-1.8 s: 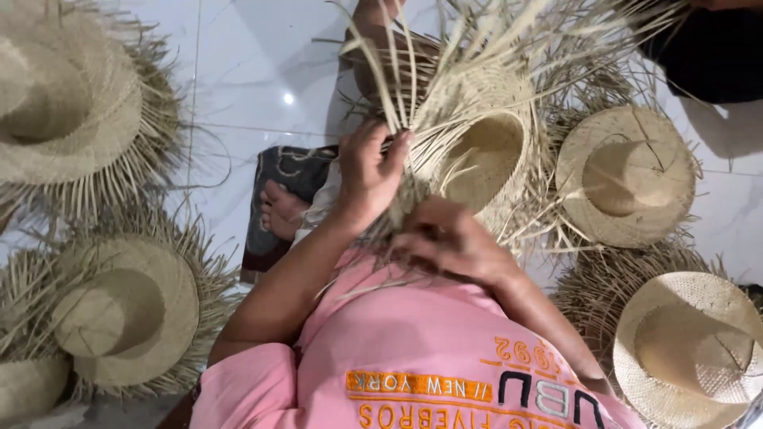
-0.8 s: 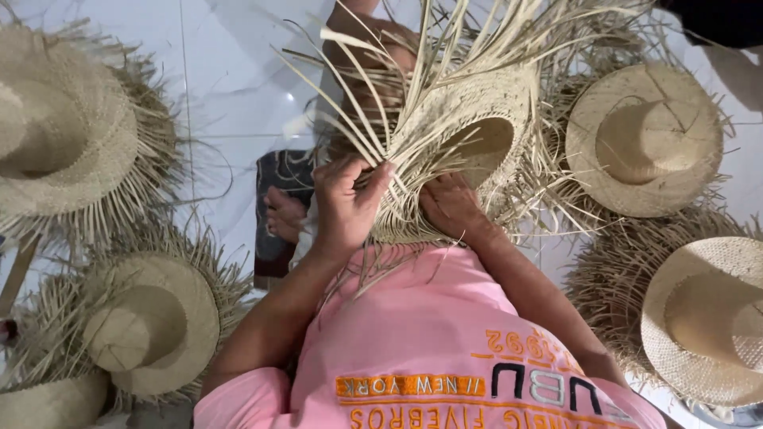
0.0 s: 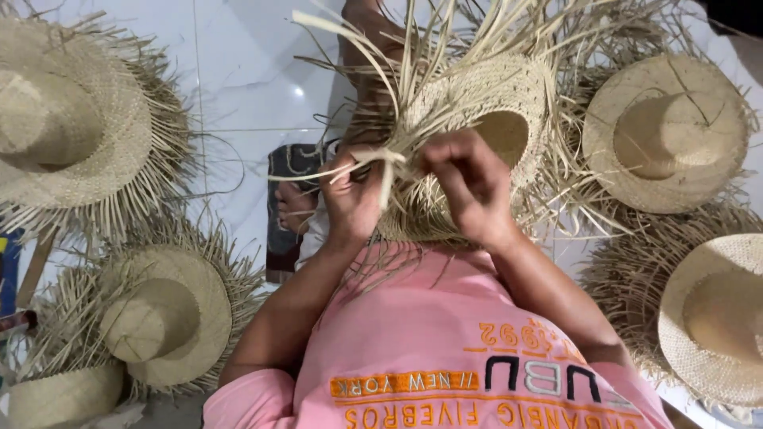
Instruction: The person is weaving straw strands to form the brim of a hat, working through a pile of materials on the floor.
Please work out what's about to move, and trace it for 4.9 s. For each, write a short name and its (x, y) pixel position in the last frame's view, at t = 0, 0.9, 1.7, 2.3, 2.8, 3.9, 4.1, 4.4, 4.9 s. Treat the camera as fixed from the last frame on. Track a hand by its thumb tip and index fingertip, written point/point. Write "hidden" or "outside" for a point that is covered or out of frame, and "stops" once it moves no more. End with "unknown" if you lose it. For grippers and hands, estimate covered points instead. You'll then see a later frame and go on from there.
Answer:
partly woven straw hat with long loose strands: (477, 141) (476, 145) (490, 147) (497, 141) (476, 153) (484, 144) (482, 144) (488, 142) (481, 140)
left hand: (388, 175)/(375, 156) (386, 157)/(385, 159) (404, 172)/(389, 165) (395, 165)/(396, 152) (395, 154)/(391, 155) (412, 215)/(411, 205) (396, 160)/(393, 154) (390, 164)/(381, 155) (384, 176)/(386, 170)
right hand: (444, 164)/(431, 159) (505, 166)/(501, 160) (408, 168)/(404, 164) (411, 119)/(386, 117) (544, 97)/(543, 94) (411, 160)/(406, 151) (410, 162)/(405, 156) (410, 161)/(408, 154) (405, 167)/(403, 161)

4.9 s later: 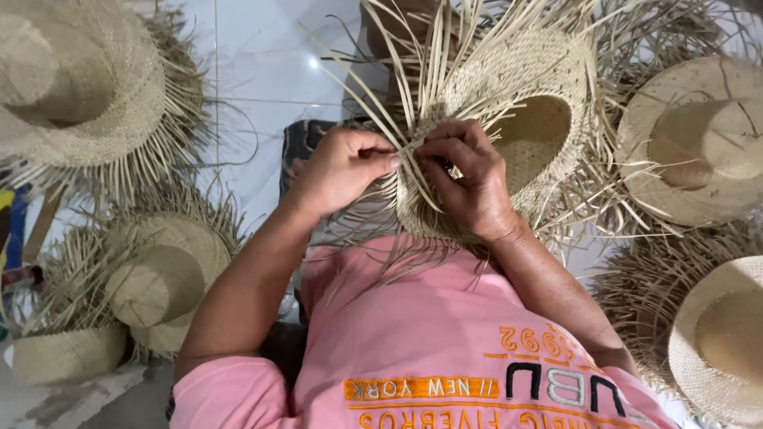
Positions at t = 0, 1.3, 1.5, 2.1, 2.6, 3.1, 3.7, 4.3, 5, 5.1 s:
partly woven straw hat with long loose strands: (507, 137) (514, 143) (510, 139) (511, 142) (507, 138) (521, 145) (508, 142) stops
left hand: (398, 166)/(401, 160) (393, 160)/(391, 164) (386, 158)/(392, 160) (386, 151)/(396, 145) (389, 142)/(397, 143) (407, 152)/(409, 150) (397, 146)/(398, 152) (402, 149)/(399, 162) (401, 143)/(405, 138) (402, 143)/(409, 138)
right hand: (423, 159)/(421, 152) (419, 149)/(425, 141) (446, 131)/(446, 135) (406, 160)/(397, 136) (410, 171)/(417, 158) (416, 129)/(400, 135) (416, 166)/(413, 156) (418, 165)/(421, 167) (440, 131)/(436, 118) (427, 139)/(423, 127)

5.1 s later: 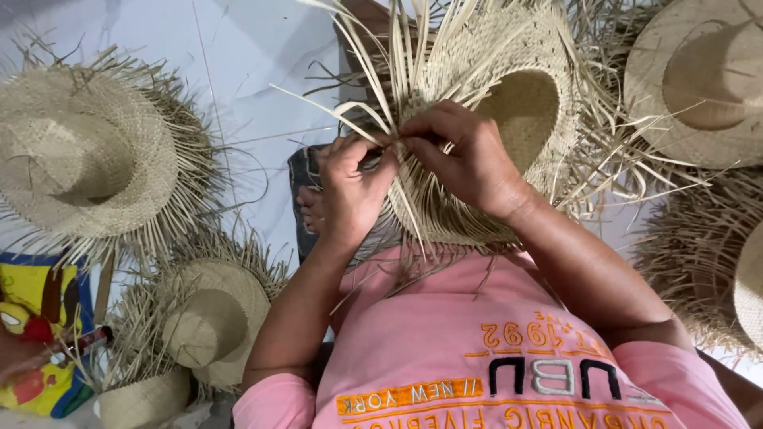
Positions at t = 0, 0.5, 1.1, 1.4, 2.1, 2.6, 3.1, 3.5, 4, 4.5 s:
left hand: (393, 150)/(397, 144) (396, 147)/(398, 137) (401, 134)/(401, 152) (414, 142)/(409, 163) (405, 145)/(411, 140) (394, 156)/(389, 152) (384, 151)/(387, 161) (384, 159)/(388, 157) (386, 158)/(384, 154) (383, 149)/(389, 153)
right hand: (411, 142)/(404, 131) (407, 130)/(400, 127) (467, 220)/(475, 227) (410, 226)/(419, 223) (410, 150)/(404, 127) (354, 216)/(346, 206) (396, 169)/(407, 169) (404, 158)/(407, 156) (404, 149)/(405, 146) (392, 149)/(410, 151)

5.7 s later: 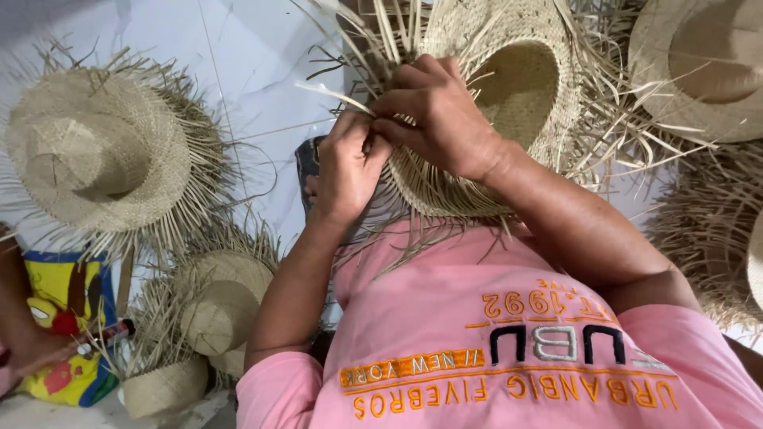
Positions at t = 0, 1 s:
right hand: (378, 129)/(381, 113) (392, 117)/(387, 126)

